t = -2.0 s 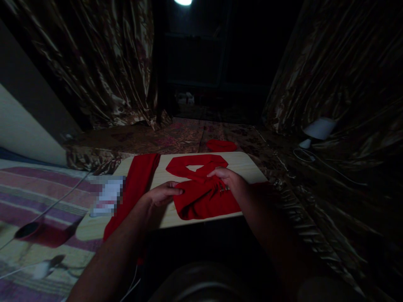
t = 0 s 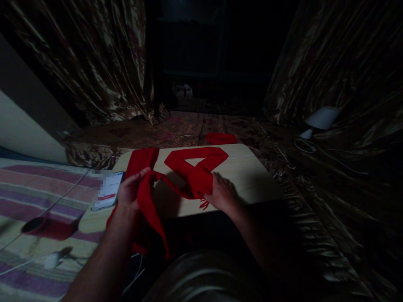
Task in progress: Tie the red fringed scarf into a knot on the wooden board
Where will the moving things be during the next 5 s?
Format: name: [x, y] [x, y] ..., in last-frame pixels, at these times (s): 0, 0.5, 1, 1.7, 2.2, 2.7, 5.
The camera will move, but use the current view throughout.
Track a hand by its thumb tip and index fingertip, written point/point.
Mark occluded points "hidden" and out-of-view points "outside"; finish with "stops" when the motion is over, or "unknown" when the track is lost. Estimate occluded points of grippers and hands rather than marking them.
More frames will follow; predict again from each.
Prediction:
red fringed scarf: [197, 179] [196, 178] [197, 179] [192, 177] [189, 175] [189, 175] [201, 170]
left hand: [142, 173]/[148, 169] [141, 173]/[148, 169] [136, 171]/[145, 169] [136, 170]/[143, 168] [130, 164]/[143, 158] [153, 160]/[167, 154] [200, 188]/[191, 172]
right hand: [206, 195]/[213, 173] [214, 186]/[213, 172] [213, 191]/[210, 179] [202, 179]/[199, 177] [195, 191]/[195, 187] [177, 211]/[171, 198] [207, 143]/[208, 143]

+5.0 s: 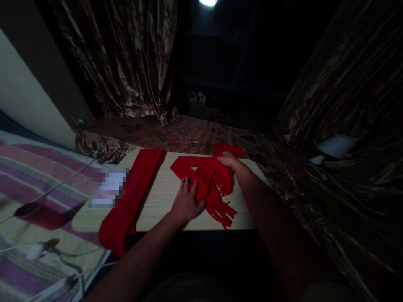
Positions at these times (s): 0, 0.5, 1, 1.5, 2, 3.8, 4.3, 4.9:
red fringed scarf: [207, 181] [201, 183] [206, 184] [203, 178] [202, 178] [206, 178] [206, 172] [207, 178]
left hand: [203, 201]/[196, 181] [188, 182]/[183, 182] unknown
right hand: [217, 155]/[217, 154] [206, 173]/[208, 170] [209, 167]/[210, 162] [207, 166]/[204, 168] [200, 170]/[198, 169] [208, 174]/[202, 167] [208, 166]/[205, 160] [208, 167]/[205, 162]

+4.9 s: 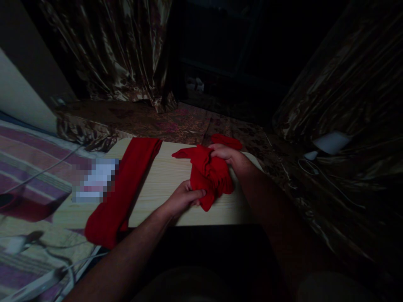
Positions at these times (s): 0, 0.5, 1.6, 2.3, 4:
red fringed scarf: [207, 172] [206, 176] [206, 179] [208, 182] [202, 178]
left hand: [208, 192]/[203, 196] [207, 195]/[207, 193] [207, 173]/[207, 166] [211, 178]/[208, 168] [193, 145]/[186, 147]
right hand: [208, 160]/[204, 155] [210, 160]/[207, 154] [214, 164]/[216, 163] [218, 158]/[220, 158] [214, 147]/[217, 149]

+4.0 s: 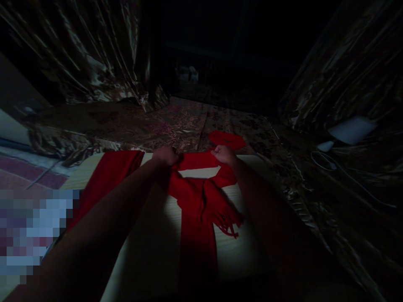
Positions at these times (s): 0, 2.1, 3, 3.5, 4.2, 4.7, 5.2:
red fringed scarf: [198, 195] [204, 207] [200, 206] [201, 204] stops
left hand: [184, 154]/[176, 156] [221, 202]/[223, 202] [200, 190]/[203, 185] [203, 179]/[195, 169] [171, 161]/[175, 157] [181, 169]/[180, 158] [177, 175]/[176, 161]
right hand: [212, 152]/[215, 155] [226, 167]/[226, 165] [225, 152]/[224, 150] [228, 151]/[226, 154] [228, 161]/[222, 154] [214, 164]/[216, 155] [226, 165]/[227, 160]

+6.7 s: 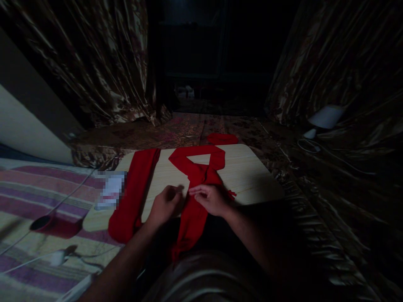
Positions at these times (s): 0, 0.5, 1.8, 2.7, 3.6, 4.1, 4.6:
left hand: [184, 198]/[181, 197] [189, 226]/[186, 217] [189, 203]/[185, 186] [184, 169]/[186, 164] [188, 169]/[189, 161] stops
right hand: [193, 196]/[186, 190] [198, 185]/[196, 171] [198, 182]/[197, 170] [219, 155]/[216, 155] [214, 163]/[215, 156] [215, 162]/[215, 157] [223, 160]/[221, 159]

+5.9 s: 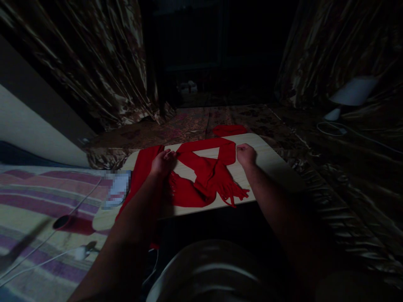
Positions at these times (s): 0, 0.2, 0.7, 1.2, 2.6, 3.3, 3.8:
left hand: [166, 152]/[168, 151] [170, 151]/[171, 150] [180, 191]/[183, 185] [186, 191]/[189, 184] [167, 181]/[166, 171] [174, 192]/[171, 185] [180, 189]/[175, 185]
right hand: [238, 149]/[236, 148] [238, 149]/[236, 148] [237, 149]/[235, 149] [192, 192]/[185, 179] [191, 199]/[186, 183] stops

